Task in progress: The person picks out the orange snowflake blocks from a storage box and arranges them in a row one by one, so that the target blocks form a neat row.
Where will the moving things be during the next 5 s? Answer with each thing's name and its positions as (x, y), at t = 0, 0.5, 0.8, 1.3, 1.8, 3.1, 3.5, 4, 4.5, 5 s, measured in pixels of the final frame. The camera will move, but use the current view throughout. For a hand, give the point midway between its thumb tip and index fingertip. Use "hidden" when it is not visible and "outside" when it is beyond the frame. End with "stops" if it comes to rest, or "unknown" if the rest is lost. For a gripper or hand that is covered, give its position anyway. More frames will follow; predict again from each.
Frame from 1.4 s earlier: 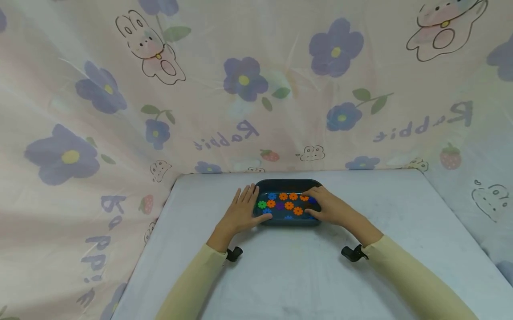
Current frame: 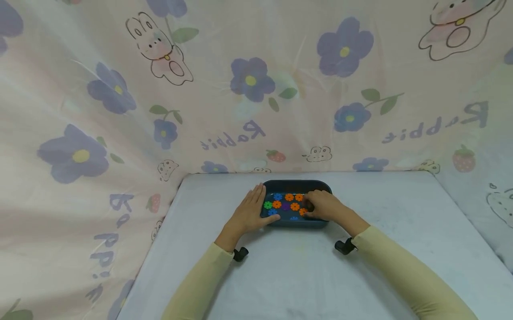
orange snowflake block: (303, 212) (303, 212) (303, 212) (301, 210) (301, 207) (314, 200) (328, 197) (340, 198) (341, 203) (340, 204)
right hand: (307, 213) (307, 215) (307, 215) (306, 214) (306, 210) (317, 201) (333, 201) (345, 201) (346, 206) (345, 206)

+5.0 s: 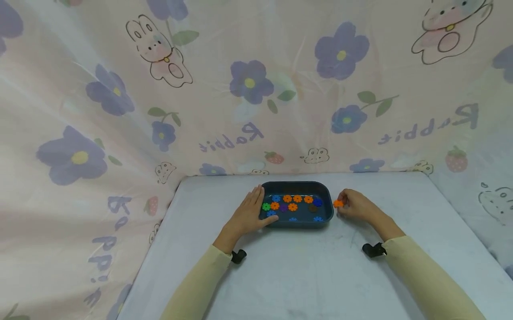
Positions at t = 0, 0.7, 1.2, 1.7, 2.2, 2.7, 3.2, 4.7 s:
right hand: (343, 207) (343, 206) (337, 193) (322, 191) (313, 196) (311, 200) stops

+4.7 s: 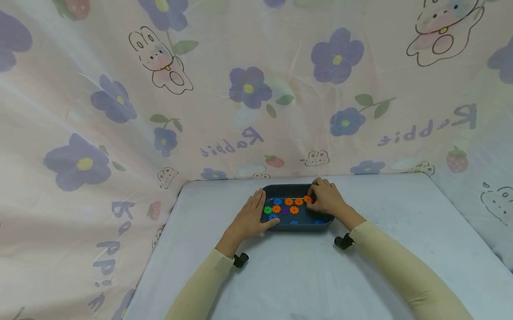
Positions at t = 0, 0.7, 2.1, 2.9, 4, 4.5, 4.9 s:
orange snowflake block: (308, 199) (309, 191) (346, 199) (350, 207) stops
right hand: (312, 203) (314, 193) (350, 203) (355, 211) (354, 211) (349, 202) (332, 195)

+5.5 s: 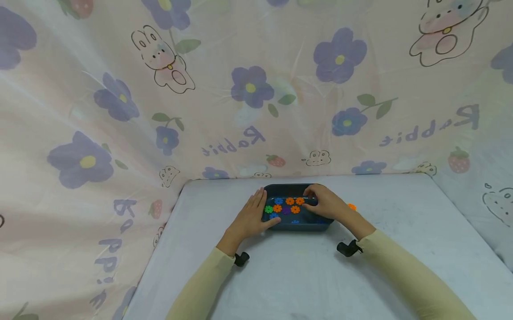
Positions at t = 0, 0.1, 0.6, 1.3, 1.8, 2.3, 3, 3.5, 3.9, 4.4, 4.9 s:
orange snowflake block: (295, 209) (295, 209) (295, 209) (295, 209) (295, 207) (302, 203) (322, 197) (342, 197) (355, 200) (361, 205) (362, 207)
right hand: (307, 202) (304, 204) (298, 210) (298, 212) (299, 209) (304, 206) (327, 201) (346, 201) (358, 204) (366, 209) (367, 211)

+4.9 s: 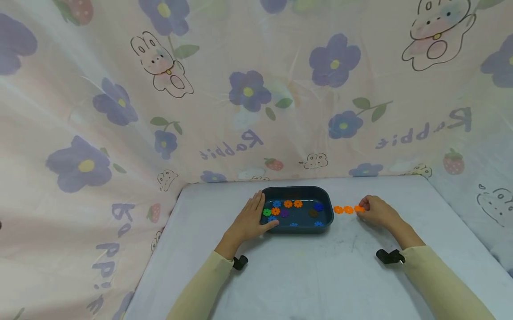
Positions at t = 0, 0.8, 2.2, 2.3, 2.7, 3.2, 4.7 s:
right hand: (364, 212) (340, 197) (302, 204) (302, 205) (301, 207) (301, 208) (301, 199)

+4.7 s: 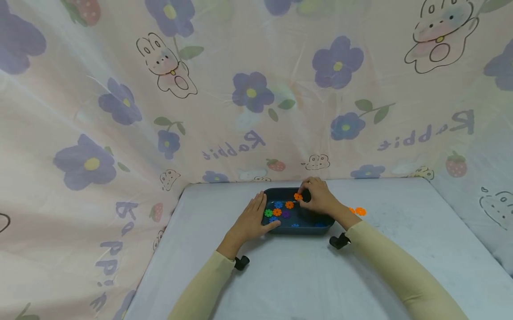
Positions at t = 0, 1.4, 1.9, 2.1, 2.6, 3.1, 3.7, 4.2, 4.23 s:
orange snowflake block: (298, 196) (346, 191) (362, 201) (367, 205) (372, 211) stops
right hand: (303, 200) (351, 196) (366, 205) (371, 208) (378, 215) (378, 214) (372, 205) (344, 197) (342, 197)

